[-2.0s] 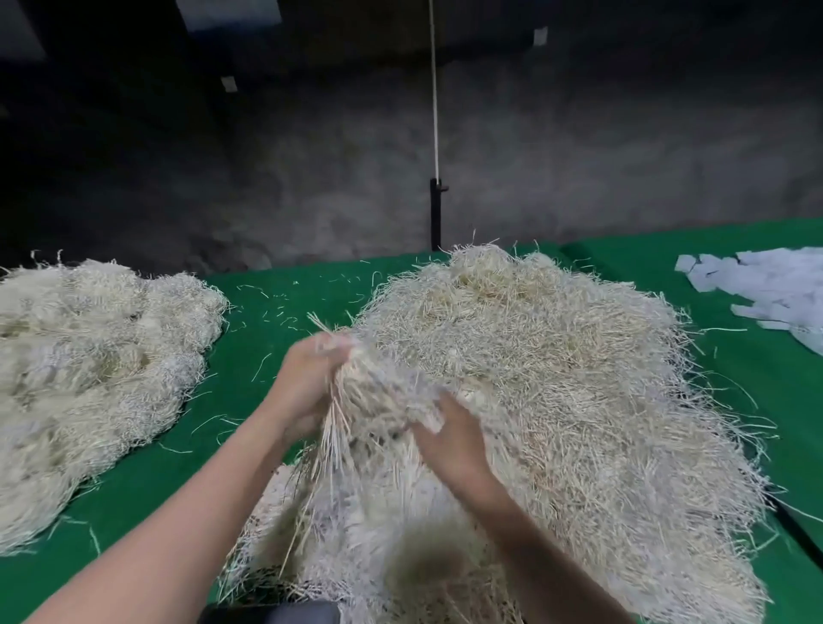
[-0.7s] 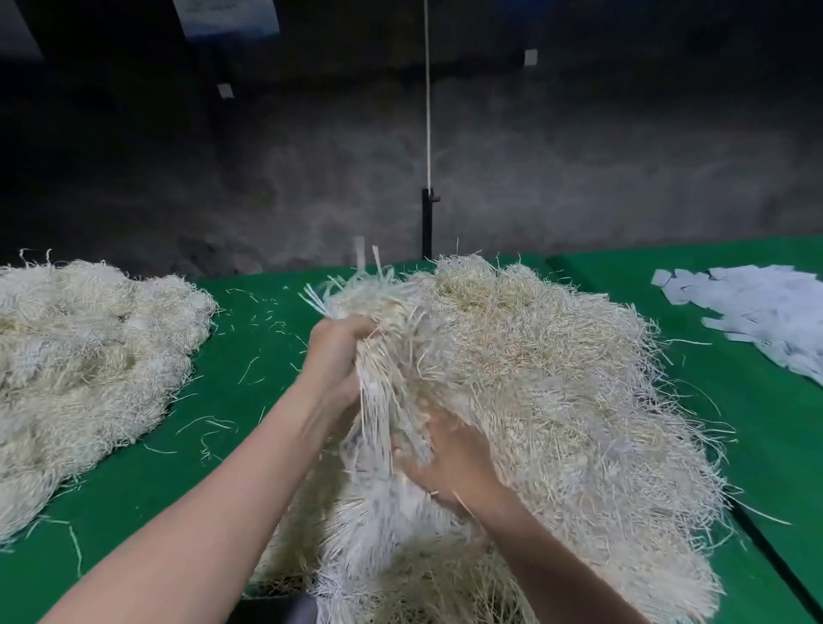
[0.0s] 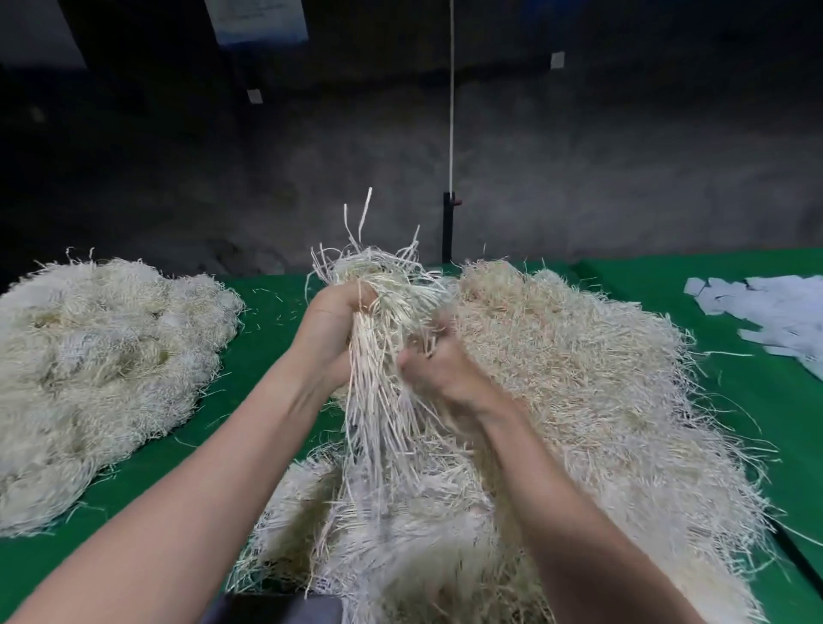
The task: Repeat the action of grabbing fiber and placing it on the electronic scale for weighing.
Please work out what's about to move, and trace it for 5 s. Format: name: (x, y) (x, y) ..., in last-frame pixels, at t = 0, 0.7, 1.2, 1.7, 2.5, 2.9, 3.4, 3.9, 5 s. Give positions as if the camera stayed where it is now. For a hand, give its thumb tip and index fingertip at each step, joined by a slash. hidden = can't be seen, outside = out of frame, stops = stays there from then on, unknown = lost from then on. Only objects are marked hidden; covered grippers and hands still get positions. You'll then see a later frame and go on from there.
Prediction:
bundle of pale fiber: (386, 306) (416, 381) (392, 312) (399, 290) (420, 342) (378, 307) (361, 389) (275, 475) outside
left hand: (385, 315)/(370, 303) (402, 385)/(407, 379) (396, 303)/(396, 276) (410, 268)/(414, 264) (430, 318)/(445, 321) (378, 279)/(381, 288) (358, 360)/(368, 341) (108, 468)/(142, 390) outside/(202, 605)
right hand: (368, 374)/(398, 304) (417, 424)/(424, 370) (446, 435)/(463, 398) (379, 410)/(398, 353) (418, 428)/(421, 410) (445, 449)/(452, 406) (345, 357)/(338, 356) (255, 441)/(316, 404) outside/(288, 597)

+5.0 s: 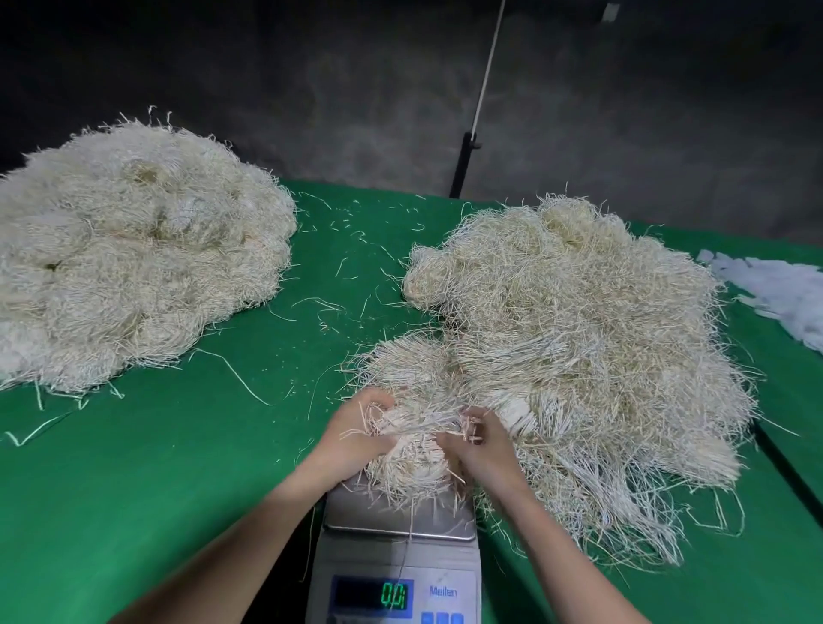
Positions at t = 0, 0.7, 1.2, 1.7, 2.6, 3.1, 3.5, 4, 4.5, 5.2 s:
bundle of pale fiber: (411, 453) (406, 456) (406, 456) (406, 456) (406, 456) (406, 456) (406, 456) (406, 456) (406, 456) (395, 456)
small tuft of pale fiber: hidden hidden hidden hidden hidden (556, 338) (546, 230) (569, 183) (525, 181) hidden
left hand: (393, 437)/(401, 403) (385, 384)/(398, 379) (377, 359)/(394, 367) (381, 358)/(390, 361) (506, 310)/(513, 311) (546, 351)/(537, 346) (588, 220)/(556, 238) (578, 189)/(586, 194) (541, 202)/(534, 215) (444, 413)/(442, 408)
right hand: (431, 435)/(453, 410) (439, 444)/(452, 415) (467, 428)/(476, 399) (465, 424)/(475, 394) (577, 343)/(575, 311) (553, 351)/(565, 323) (575, 342)/(562, 315) (510, 294)/(508, 289) (530, 311)/(515, 311) (405, 442)/(409, 342)

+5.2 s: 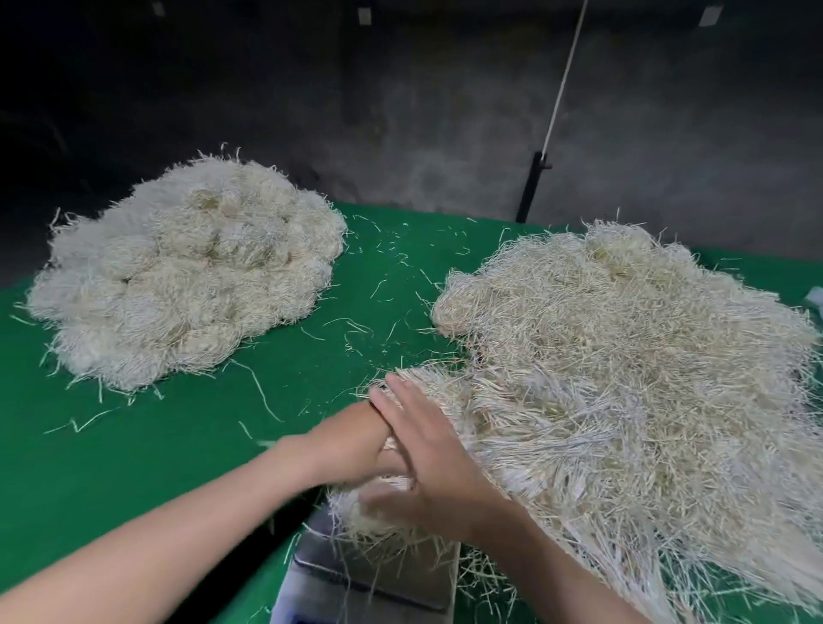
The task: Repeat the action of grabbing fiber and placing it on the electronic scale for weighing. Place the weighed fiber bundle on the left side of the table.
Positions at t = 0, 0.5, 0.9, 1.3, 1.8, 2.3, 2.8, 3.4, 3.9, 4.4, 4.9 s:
bundle of pale fiber: (379, 495) (384, 495) (378, 428) (400, 372) (441, 395) (435, 370) (450, 371) (451, 397) (449, 402) (435, 410) (430, 379)
left hand: (420, 459)/(421, 454) (370, 474)/(378, 431) (362, 358)/(375, 380) (380, 300)/(408, 332) (457, 332)/(455, 304) (423, 325)/(454, 337) (440, 326)/(473, 354) (434, 341)/(448, 361) (437, 340)/(447, 361) (438, 326)/(430, 367) (406, 311)/(417, 338)
right hand: (351, 489)/(371, 382) (420, 519)/(374, 441) (308, 483)/(344, 378) (368, 344)/(388, 297) (422, 325)/(431, 334) (441, 354)/(424, 324) (433, 320)/(427, 330) (469, 334)/(457, 364) (463, 344)/(452, 379) (451, 339)/(446, 314) (441, 365)/(425, 394)

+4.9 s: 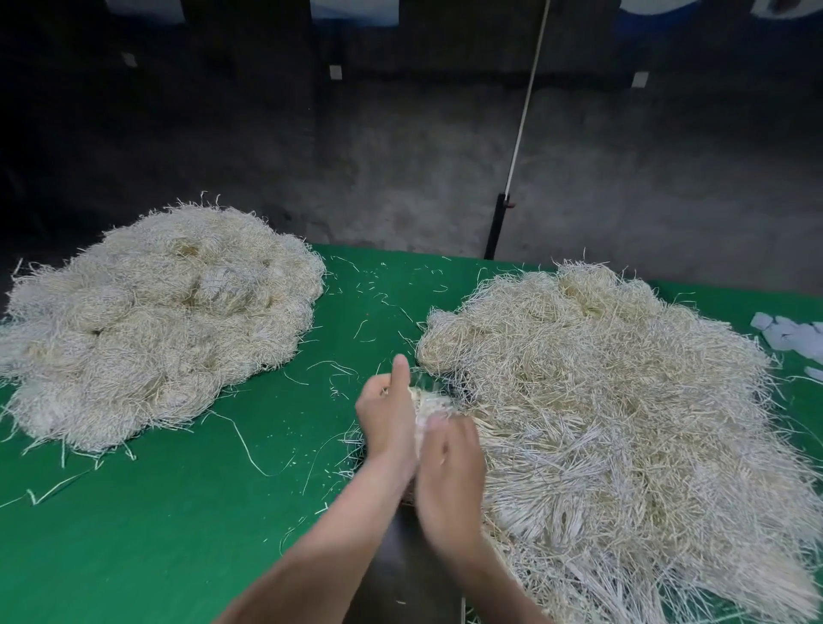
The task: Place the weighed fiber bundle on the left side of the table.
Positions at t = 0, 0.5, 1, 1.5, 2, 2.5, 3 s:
bundle of pale fiber: (424, 422) (447, 446) (449, 450) (462, 422) (415, 428) (429, 445) (439, 470)
left hand: (402, 357)/(414, 384) (434, 378)/(449, 410) (438, 389)/(454, 409) (441, 397)/(451, 406) (408, 383)/(429, 413) (410, 377)/(421, 393) (433, 405)/(445, 432)
right hand: (441, 411)/(426, 441) (470, 396)/(451, 440) (473, 393)/(463, 414) (500, 375)/(479, 401) (434, 408)/(431, 461) (453, 388)/(444, 380) (457, 406)/(440, 448)

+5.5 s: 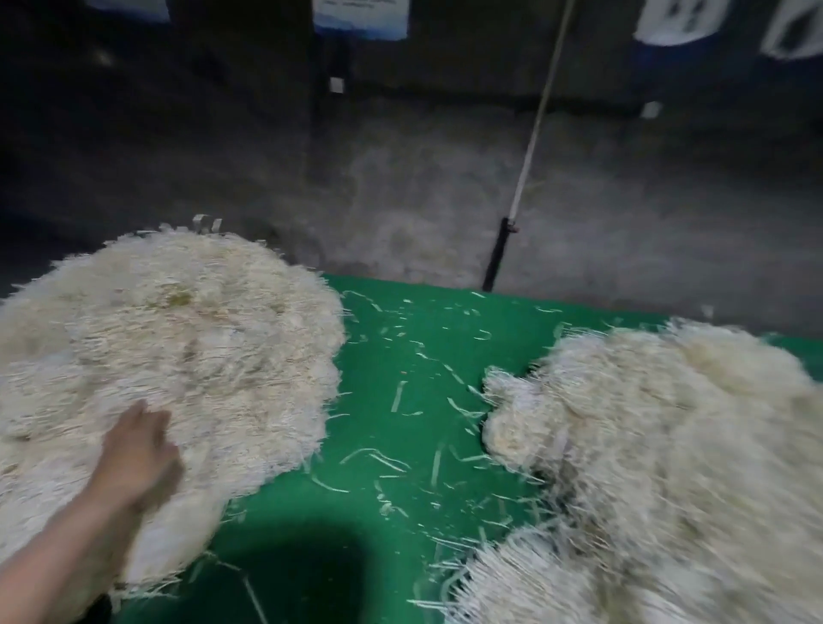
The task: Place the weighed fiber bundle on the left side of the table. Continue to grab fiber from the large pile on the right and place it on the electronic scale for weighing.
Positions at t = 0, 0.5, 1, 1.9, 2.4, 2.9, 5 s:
bundle of pale fiber: hidden hidden hidden (822, 420) outside outside outside

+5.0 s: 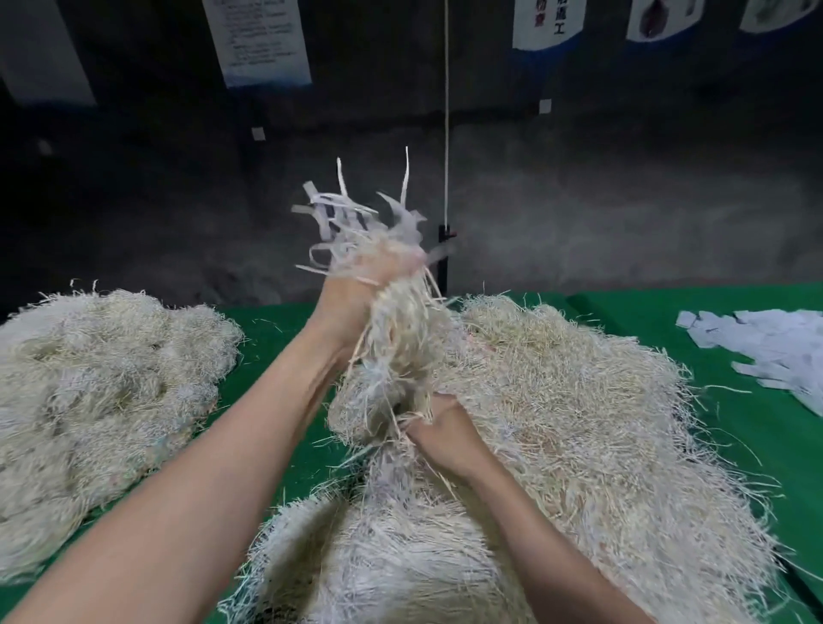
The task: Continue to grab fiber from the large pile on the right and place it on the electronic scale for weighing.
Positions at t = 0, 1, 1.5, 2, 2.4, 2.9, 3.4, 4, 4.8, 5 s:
bundle of pale fiber: (392, 309) (389, 406) (367, 461) (276, 500) (137, 562) (166, 548) outside outside outside outside
left hand: (429, 277)/(432, 267) (404, 384)/(378, 373) (380, 441)/(342, 421) (279, 466)/(279, 480) (139, 480)/(158, 488) (57, 524)/(190, 526) outside/(212, 616) outside outside/(187, 606) outside/(244, 592)

